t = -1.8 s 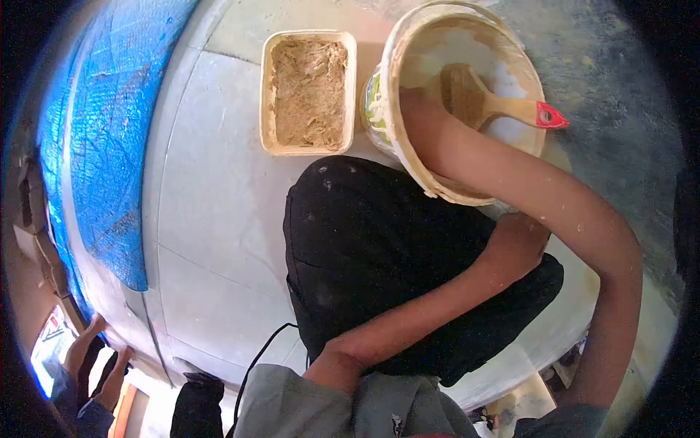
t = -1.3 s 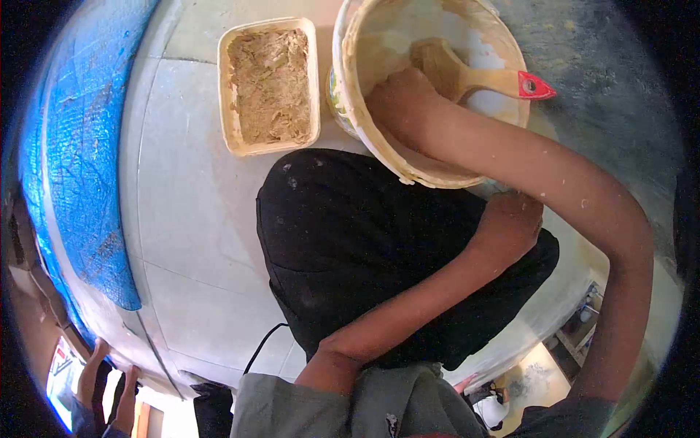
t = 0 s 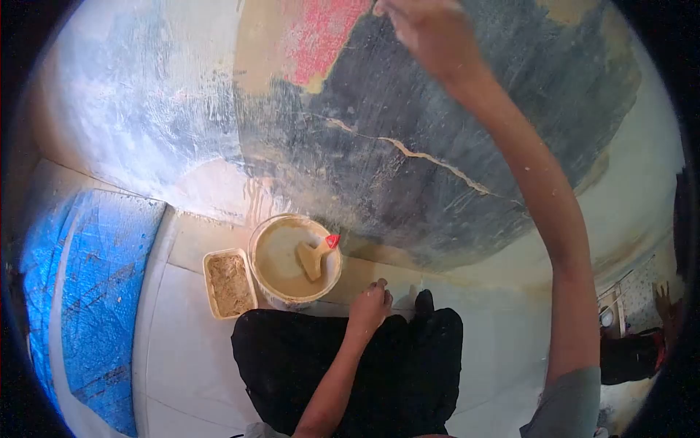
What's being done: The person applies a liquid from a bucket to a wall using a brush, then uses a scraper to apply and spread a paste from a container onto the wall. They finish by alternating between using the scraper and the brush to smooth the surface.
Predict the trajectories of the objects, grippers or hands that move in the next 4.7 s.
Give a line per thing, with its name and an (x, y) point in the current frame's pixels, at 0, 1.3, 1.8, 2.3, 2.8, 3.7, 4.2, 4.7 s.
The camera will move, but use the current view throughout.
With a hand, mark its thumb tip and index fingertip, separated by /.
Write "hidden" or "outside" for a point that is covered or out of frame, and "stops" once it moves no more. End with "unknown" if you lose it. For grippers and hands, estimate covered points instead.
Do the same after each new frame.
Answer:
flat dark reddish scraper: (377, 7) (348, 2) (304, 129) (291, 117) (299, 71) (381, 240) (331, 266) (331, 268)
left hand: (388, 295)/(383, 287) (386, 291)/(381, 285) (384, 295)/(378, 288) (384, 298)/(379, 291) (387, 298)/(381, 293) (369, 271)/(362, 263) (375, 269)/(371, 268) (372, 266)/(369, 263)
right hand: (380, 14)/outside (361, 37)/(343, 28) (324, 121)/(310, 122) (308, 112)/(304, 111) (322, 80)/(307, 76) (379, 256)/(381, 253) (367, 276)/(366, 271) (376, 273)/(370, 267)

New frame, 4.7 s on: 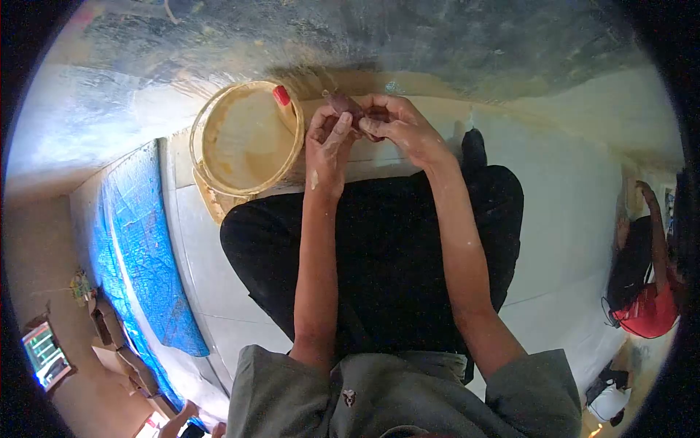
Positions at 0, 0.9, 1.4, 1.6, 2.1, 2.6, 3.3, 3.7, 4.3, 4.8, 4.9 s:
flat dark reddish scraper: (350, 113) (358, 131) (360, 121) (401, 89) hidden hidden hidden (98, 222) (136, 173) (139, 163) (118, 163)
left hand: (349, 114)/(346, 109) (357, 120)/(348, 118) (353, 115)/(349, 115) (346, 114)/(345, 113) (332, 115)/(338, 106) (332, 118)/(340, 108) (315, 115)/(329, 102) (328, 122)/(345, 109) (160, 164)/(147, 160) (153, 158)/(149, 160) (136, 150)/(133, 152)
right hand: (358, 122)/(353, 113) (366, 132)/(351, 110) (368, 118)/(362, 110) (410, 73)/(408, 69) unknown

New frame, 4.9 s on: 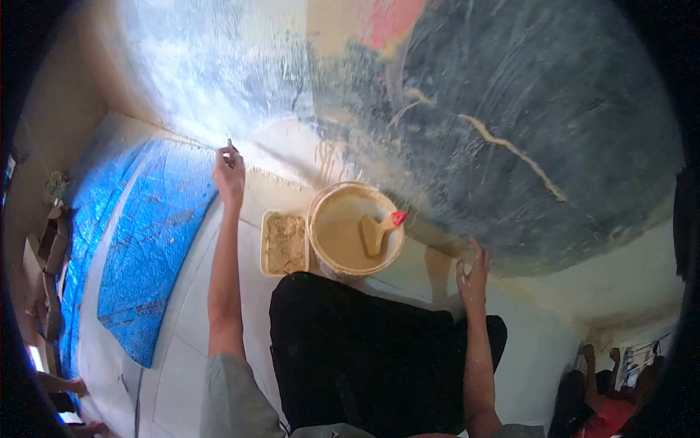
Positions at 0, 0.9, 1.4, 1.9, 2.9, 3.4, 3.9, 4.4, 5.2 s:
flat dark reddish scraper: (231, 150) (476, 275) (622, 82) hidden hidden hidden hidden hidden hidden
left hand: (237, 154)/(232, 152) (455, 263)/(452, 258) (423, 233)/(439, 238) (415, 236)/(431, 241) (406, 241)/(421, 243) (408, 245)/(419, 245) stops
right hand: (465, 259)/(476, 239) (463, 270)/(475, 249) (621, 106)/(620, 85) unknown

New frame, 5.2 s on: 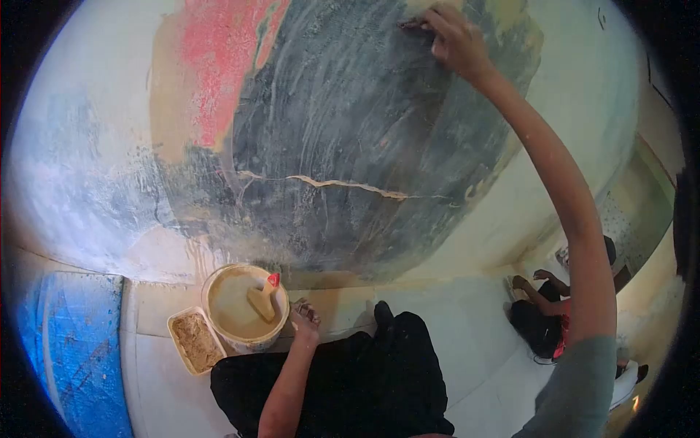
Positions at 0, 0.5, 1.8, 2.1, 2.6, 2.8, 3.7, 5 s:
flat dark reddish scraper: (416, 23) (408, 21) (397, 27) (416, 9) (401, 13) (394, 15) hidden (348, 9)
right hand: (443, 8)/(434, 2) (425, 25)/(424, 17) (426, 4)/(428, 6) outside/(437, 0) (432, 0)/(434, 3) (434, 3)/(439, 8) outside outside

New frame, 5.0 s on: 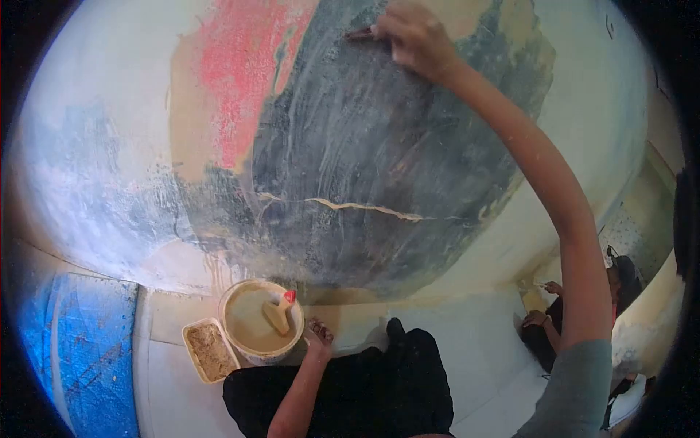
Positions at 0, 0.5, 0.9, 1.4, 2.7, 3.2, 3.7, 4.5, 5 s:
flat dark reddish scraper: (364, 35) (363, 17) (417, 5) (393, 19) (399, 30) (449, 21) hidden hidden (406, 27)
right hand: (395, 8)/(397, 12) (387, 12)/(387, 13) outside outside/(409, 5) (425, 24)/(429, 26) (458, 10)/(458, 11) outside outside/(456, 1) (427, 12)/(438, 19)

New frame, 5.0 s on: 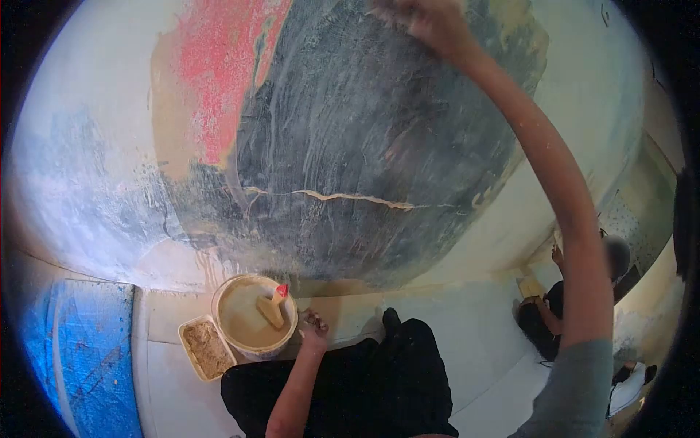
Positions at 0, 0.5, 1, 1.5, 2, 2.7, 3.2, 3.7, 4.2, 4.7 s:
flat dark reddish scraper: (388, 11) (358, 285) (336, 303) (337, 291) (493, 16) (477, 37) (462, 10) outside (468, 33) (471, 35)
left hand: (305, 308)/(310, 307) (332, 301)/(337, 297) (342, 313)/(337, 312) (346, 285)/(342, 284) (491, 28)/(504, 7) (456, 62)/(474, 34) (441, 35)/(457, 8) outside (446, 25)/(468, 5) (442, 54)/(474, 42)
right hand: outside/(422, 1) (356, 279)/(362, 286) (342, 302)/(345, 300) (352, 296)/(344, 298) (346, 294)/(345, 298) (345, 299)/(345, 297) (345, 304)/(347, 303) (340, 304)/(342, 300) (343, 306)/(346, 300) (345, 309)/(347, 303)

